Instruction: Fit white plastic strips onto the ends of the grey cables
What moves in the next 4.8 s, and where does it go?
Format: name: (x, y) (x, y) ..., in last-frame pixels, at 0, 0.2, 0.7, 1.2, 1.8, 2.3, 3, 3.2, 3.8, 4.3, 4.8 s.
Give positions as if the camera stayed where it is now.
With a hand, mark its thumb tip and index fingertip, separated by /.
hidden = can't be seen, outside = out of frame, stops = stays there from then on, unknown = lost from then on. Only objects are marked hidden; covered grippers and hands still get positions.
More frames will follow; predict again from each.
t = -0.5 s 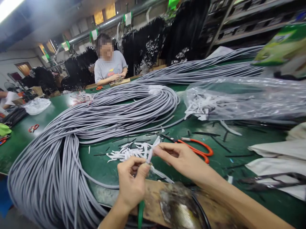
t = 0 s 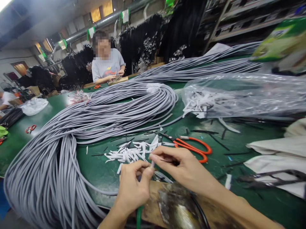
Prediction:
grey cable: (104, 193) (104, 192) (104, 191) (105, 193) (104, 193) (104, 193) (105, 194) (105, 194) (103, 192) (102, 190) (98, 187)
thin black sleeve: hidden hidden hidden hidden hidden (169, 165) (163, 175) (163, 176) (166, 171) (169, 167) hidden
left hand: (151, 167)/(157, 173) (151, 167)/(157, 169) (150, 167)/(158, 168) (152, 168)/(160, 170) (146, 164)/(155, 164) (148, 164)/(157, 167) (147, 164)/(154, 171) (147, 163)/(152, 167) (149, 161)/(150, 166) (152, 161)/(150, 166) (153, 166)/(155, 183)
right hand: (151, 157)/(154, 165) (154, 157)/(166, 166) (146, 152)/(166, 168) (145, 152)/(167, 167) (144, 153)/(167, 167) (148, 152)/(169, 169) (151, 157)/(156, 170) (152, 156)/(151, 164) (153, 154)/(148, 154) (152, 154)/(149, 162) (149, 158)/(150, 162)

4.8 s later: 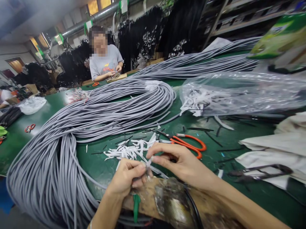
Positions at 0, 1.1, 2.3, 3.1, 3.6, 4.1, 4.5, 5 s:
grey cable: (98, 184) (100, 185) (105, 185) (104, 187) stops
thin black sleeve: hidden (168, 161) hidden (165, 162) (166, 163) (167, 165) (169, 166) (170, 167)
left hand: (150, 165)/(152, 180) (153, 161)/(154, 168) (154, 169)/(159, 170) (148, 161)/(150, 163) (148, 159)/(152, 169) (149, 158)/(148, 170) (150, 158)/(149, 173) (149, 156)/(147, 178)
right hand: (146, 157)/(148, 161) (149, 151)/(152, 161) (146, 154)/(167, 166) (148, 157)/(147, 160) (149, 156)/(147, 161) (150, 157)/(148, 162) (149, 157)/(149, 163) (152, 159)/(152, 166)

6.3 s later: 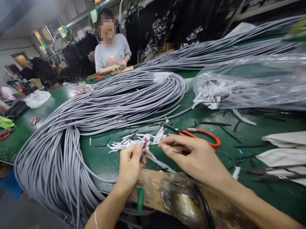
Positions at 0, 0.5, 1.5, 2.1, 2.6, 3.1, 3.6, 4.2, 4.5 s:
thin black sleeve: hidden hidden (179, 165) (178, 160) (190, 169) (189, 168) hidden hidden hidden
left hand: (144, 140)/(150, 157) (155, 148)/(154, 156) (147, 144)/(148, 150) (158, 154)/(156, 166) (159, 157)/(161, 160) (154, 157)/(160, 156) (156, 158)/(160, 165) (149, 151)/(147, 148) (150, 150)/(144, 150)
right hand: (163, 145)/(161, 151) (158, 143)/(155, 151) (154, 149)/(150, 155) (158, 148)/(154, 153) (162, 150)/(156, 151) (159, 149)/(152, 149) (158, 151)/(153, 143) (158, 143)/(155, 136) (159, 142)/(154, 140)

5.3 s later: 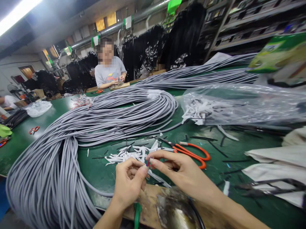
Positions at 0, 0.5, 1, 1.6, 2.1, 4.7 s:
left hand: (150, 165)/(146, 171) (148, 164)/(150, 169) (146, 165)/(150, 173) (146, 164)/(148, 163) (148, 163)/(152, 175) unknown

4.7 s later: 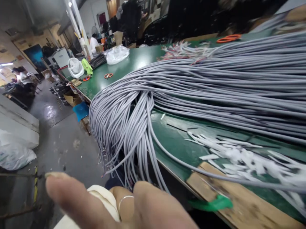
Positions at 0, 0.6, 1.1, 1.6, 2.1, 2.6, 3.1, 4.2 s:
grey cable: hidden (196, 162) (177, 135) (205, 150) (208, 150) (198, 144) (189, 144) (199, 151)

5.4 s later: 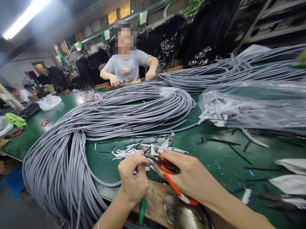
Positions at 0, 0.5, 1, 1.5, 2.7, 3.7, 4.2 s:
grey cable: (108, 184) (106, 185) (103, 186) (103, 177) (110, 222) hidden hidden
orange-handled scissors: (170, 172) (168, 174) (169, 171) (175, 162) (210, 150) stops
grey cable: hidden hidden hidden hidden hidden (129, 138) (88, 139)
left hand: (141, 160)/(154, 165) (146, 154)/(137, 148) (150, 155)/(142, 158) (151, 156)/(151, 159) (150, 217)/(150, 219) (115, 142)/(116, 140) (70, 115)/(73, 114)
right hand: (157, 162)/(160, 166) (160, 162)/(170, 175) (150, 160)/(170, 171) (165, 143)/(186, 161) (168, 155)/(171, 160) (164, 157)/(168, 164) (176, 162)/(163, 160)

